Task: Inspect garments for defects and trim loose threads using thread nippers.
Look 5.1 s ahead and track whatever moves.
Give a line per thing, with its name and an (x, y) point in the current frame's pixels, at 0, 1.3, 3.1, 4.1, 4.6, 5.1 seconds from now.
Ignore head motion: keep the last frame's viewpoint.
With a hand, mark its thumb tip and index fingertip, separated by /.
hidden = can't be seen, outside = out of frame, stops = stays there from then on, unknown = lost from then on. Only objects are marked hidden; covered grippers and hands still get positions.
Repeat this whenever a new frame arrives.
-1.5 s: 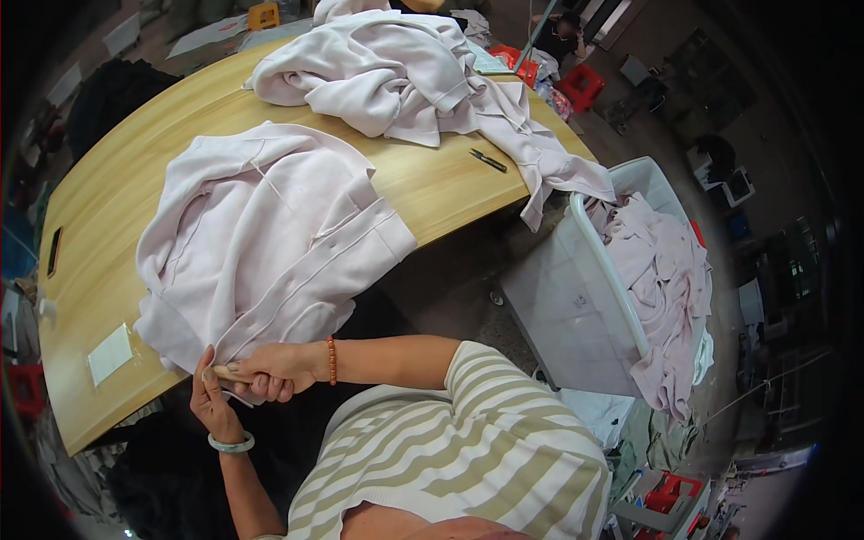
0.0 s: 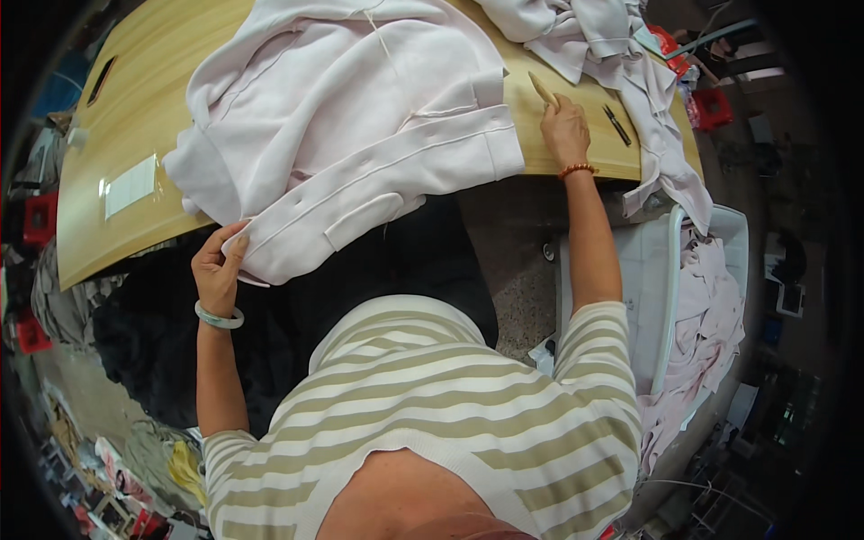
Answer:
pale pink buttoned jacket: (348, 135) (331, 118) (330, 156) (292, 146) (293, 142) (335, 110)
left hand: (243, 240)/(244, 224) (196, 93)/(199, 98) (202, 148)/(209, 133) (238, 238)/(237, 228) (236, 236)/(236, 225) (204, 176)/(203, 169)
right hand: (547, 102)/(554, 94) outside (509, 18)/(470, 2) (242, 217)/(236, 210) (244, 220)/(238, 215) (231, 234)/(233, 223)

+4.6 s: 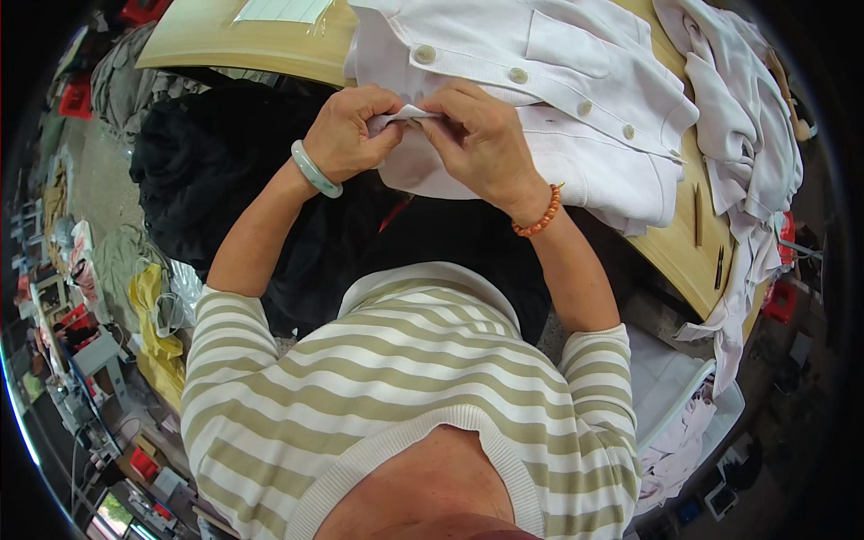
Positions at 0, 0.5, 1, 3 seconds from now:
pale pink buttoned jacket: (527, 94) (555, 92) (575, 96) (538, 119)
left hand: (398, 127)/(405, 116) (395, 47)/(396, 41) (388, 69)/(399, 58) (415, 70)/(420, 73)
right hand: (429, 121)/(427, 112) (397, 121)/(406, 114) (425, 98)/(430, 85) (443, 87)/(433, 72)

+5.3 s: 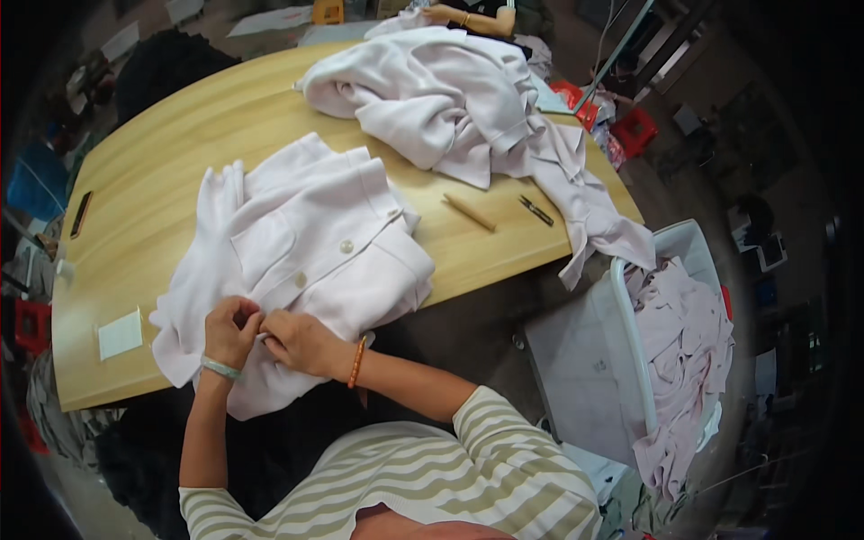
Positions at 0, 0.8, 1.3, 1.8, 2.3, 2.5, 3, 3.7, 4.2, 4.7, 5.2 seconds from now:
pale pink buttoned jacket: (297, 263) (286, 261) (280, 267) (278, 273) (279, 288) (287, 287) (310, 260) (304, 256) (299, 257) (303, 257) (293, 278)
left hand: (255, 309)/(251, 309) (249, 331)/(249, 315) (252, 326)/(255, 318) (250, 318)/(250, 316) (291, 284)/(288, 275) (306, 276)/(301, 270) (296, 278)/(295, 280) (296, 296)/(300, 284) (287, 289)/(294, 284) (294, 286)/(298, 283) (285, 290)/(279, 288)
right hand: (269, 343)/(268, 333) (264, 330)/(268, 320) (278, 322)/(267, 316) (281, 322)/(281, 314) (309, 303)/(307, 294) (325, 295)/(312, 288) (311, 297)/(306, 288) (304, 299)/(311, 287) (311, 299)/(313, 291) (313, 295)/(316, 291) (350, 274)/(351, 269)

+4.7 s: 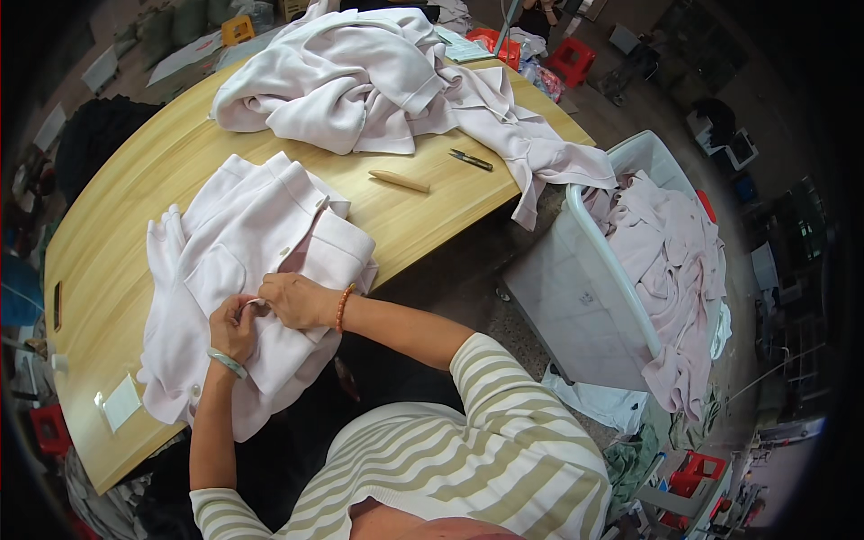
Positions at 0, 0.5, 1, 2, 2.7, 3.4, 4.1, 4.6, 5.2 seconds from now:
pale pink buttoned jacket: (250, 277) (246, 299) (248, 277) (256, 269) (250, 293) (251, 296) (248, 295) (249, 272) (255, 268)
left hand: (250, 306)/(253, 302) (242, 313)/(236, 313) (292, 259)/(288, 259) (292, 281)/(293, 260) (292, 270)/(297, 263) (290, 269)/(295, 265) (294, 273)/(294, 271) (321, 229)/(317, 241) (330, 235)/(326, 234)
right hand: (268, 309)/(270, 305) (296, 279)/(295, 274) (303, 278)/(297, 271) (303, 280)/(309, 271) (315, 261)/(305, 256) (313, 270)/(305, 264) (324, 264)/(327, 258) (352, 251)/(348, 248) (358, 242)/(356, 241)

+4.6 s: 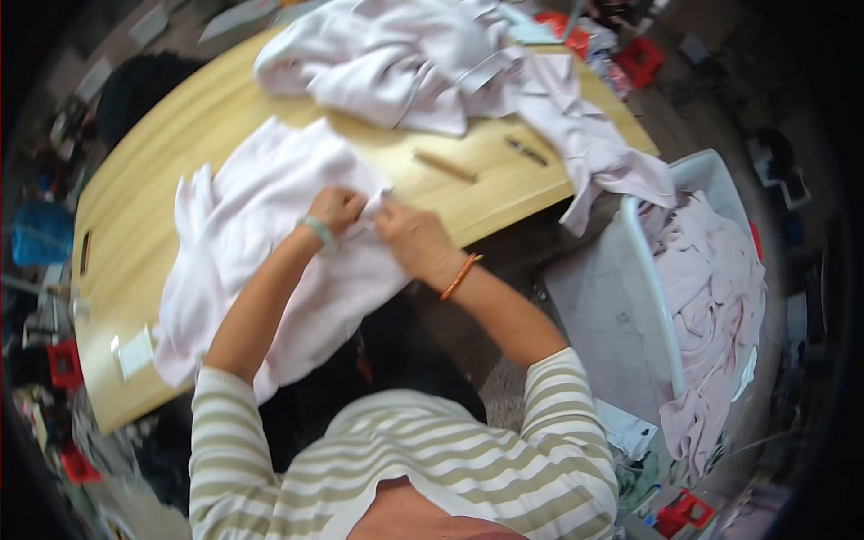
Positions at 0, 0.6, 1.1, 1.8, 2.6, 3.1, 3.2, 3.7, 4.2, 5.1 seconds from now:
pale pink buttoned jacket: (277, 236) (283, 233) (273, 237) (274, 239) (283, 242) (282, 239) (283, 240) (288, 246) (281, 255) (281, 236)
left hand: (361, 199)/(355, 211) (369, 207)/(366, 205) (379, 217)/(371, 212) (373, 204)/(371, 209) (372, 225)/(377, 220) stops
right hand: (389, 228)/(385, 225) (397, 220)/(395, 219) (394, 230)/(389, 223) (387, 224)/(384, 199) (393, 226)/(388, 215) (392, 229)/(387, 222) stops

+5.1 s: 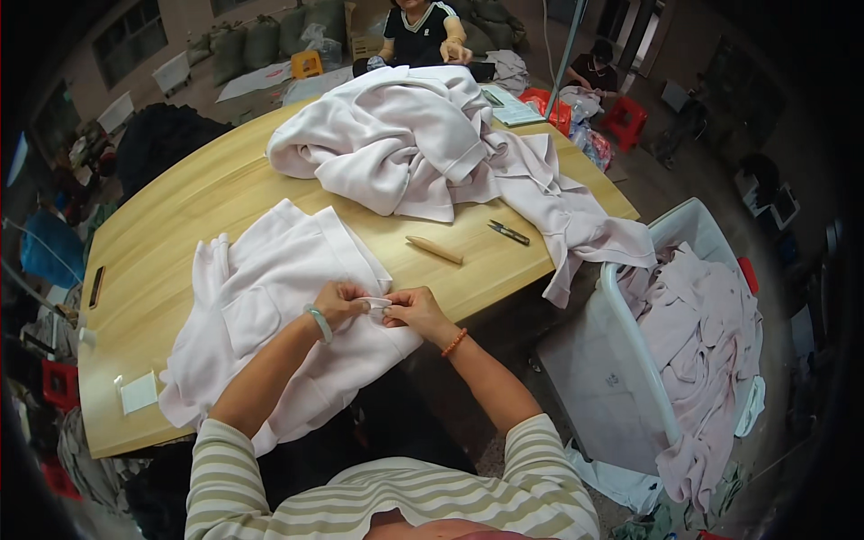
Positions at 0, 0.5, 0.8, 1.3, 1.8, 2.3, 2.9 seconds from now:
pale pink buttoned jacket: (286, 310) (284, 321) (289, 319) (285, 327) (284, 328) (275, 342) (280, 333)
pointed wooden stick: (435, 248) (435, 248) (435, 248) (452, 164) (475, 90) (412, 234) (406, 247)
left hand: (366, 306)/(367, 303) (366, 317)/(367, 312) (377, 302)/(369, 303) (386, 305)/(371, 311) (382, 303)/(366, 307) (318, 393)/(287, 342) (240, 409)/(234, 390)
right hand: (385, 310)/(379, 305) (382, 318)/(376, 313) (389, 300)/(386, 302) (466, 165)/(464, 164) (487, 84)/(482, 86) (430, 234)/(434, 224) (429, 251)/(429, 237)

